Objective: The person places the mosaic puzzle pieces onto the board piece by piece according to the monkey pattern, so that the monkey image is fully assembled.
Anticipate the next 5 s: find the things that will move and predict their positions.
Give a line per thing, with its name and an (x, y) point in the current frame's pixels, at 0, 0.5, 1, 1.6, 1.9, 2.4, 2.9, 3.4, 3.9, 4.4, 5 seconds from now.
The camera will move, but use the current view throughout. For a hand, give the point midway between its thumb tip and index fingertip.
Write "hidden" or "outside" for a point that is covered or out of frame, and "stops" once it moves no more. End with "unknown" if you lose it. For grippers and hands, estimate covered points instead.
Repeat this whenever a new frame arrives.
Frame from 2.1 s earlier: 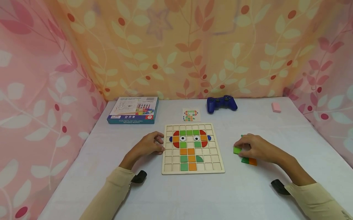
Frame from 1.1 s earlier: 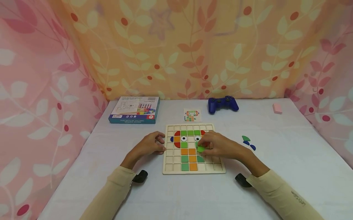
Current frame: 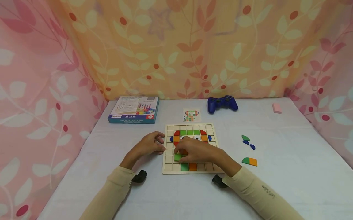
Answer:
green quarter-circle tile: (245, 137) (245, 137) (245, 137) (246, 138) (246, 138) (246, 138) (243, 136) (240, 135) (241, 135) (227, 138) (201, 142)
right hand: (175, 160) (174, 161) (187, 154) (217, 145) (229, 143) (243, 142) (243, 139) (241, 136) (241, 137) (228, 139) (202, 145)

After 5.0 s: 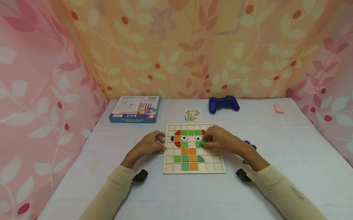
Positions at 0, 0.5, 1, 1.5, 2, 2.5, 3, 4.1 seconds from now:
green quarter-circle tile: (202, 142) (187, 147) (178, 151) stops
right hand: (203, 144) (186, 149) (177, 153) (175, 154) (183, 152) (205, 150) (228, 152) (250, 164)

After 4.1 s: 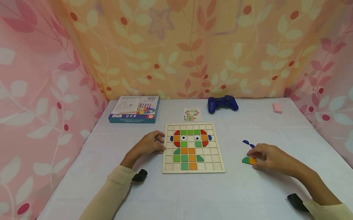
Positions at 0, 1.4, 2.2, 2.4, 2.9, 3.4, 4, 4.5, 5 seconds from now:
orange square tile: (253, 161) (219, 157) (187, 162) (182, 164) (177, 165) stops
right hand: (249, 163) (217, 158) (184, 164) (179, 166) (174, 169) (175, 169) (185, 165) (209, 160) (232, 158)

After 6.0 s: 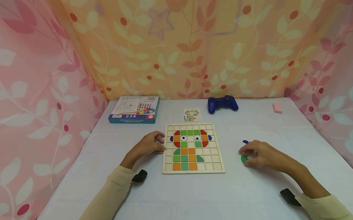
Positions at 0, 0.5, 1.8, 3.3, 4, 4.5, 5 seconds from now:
green quarter-circle tile: (244, 159) (242, 157) (193, 158) (169, 165) stops
right hand: (242, 160) (240, 160) (190, 161) (166, 170) (173, 156) (191, 140) (216, 140)

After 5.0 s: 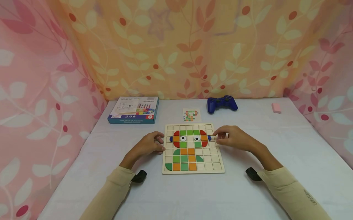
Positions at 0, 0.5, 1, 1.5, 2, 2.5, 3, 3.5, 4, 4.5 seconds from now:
blue semicircle tile: (245, 142) (246, 142) (246, 142) (243, 142) (243, 143) (234, 143) (210, 145) (187, 152) (173, 157) (168, 157)
right hand: (215, 140) (235, 141) (245, 143) (243, 144) (242, 145) (233, 145) (209, 148) (184, 155) (169, 161) (165, 161)

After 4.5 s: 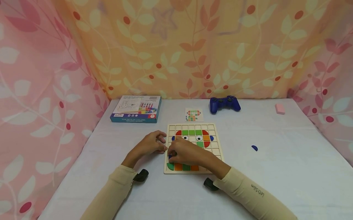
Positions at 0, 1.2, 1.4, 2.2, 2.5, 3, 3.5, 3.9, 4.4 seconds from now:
blue semicircle tile: (255, 148) (255, 148) (255, 148) (255, 148) (255, 148) (255, 147) (256, 149) (256, 149) (246, 147)
right hand: (166, 160) (195, 153) (208, 150) (242, 144) (248, 147) (252, 150) (255, 152) (255, 152) (245, 150)

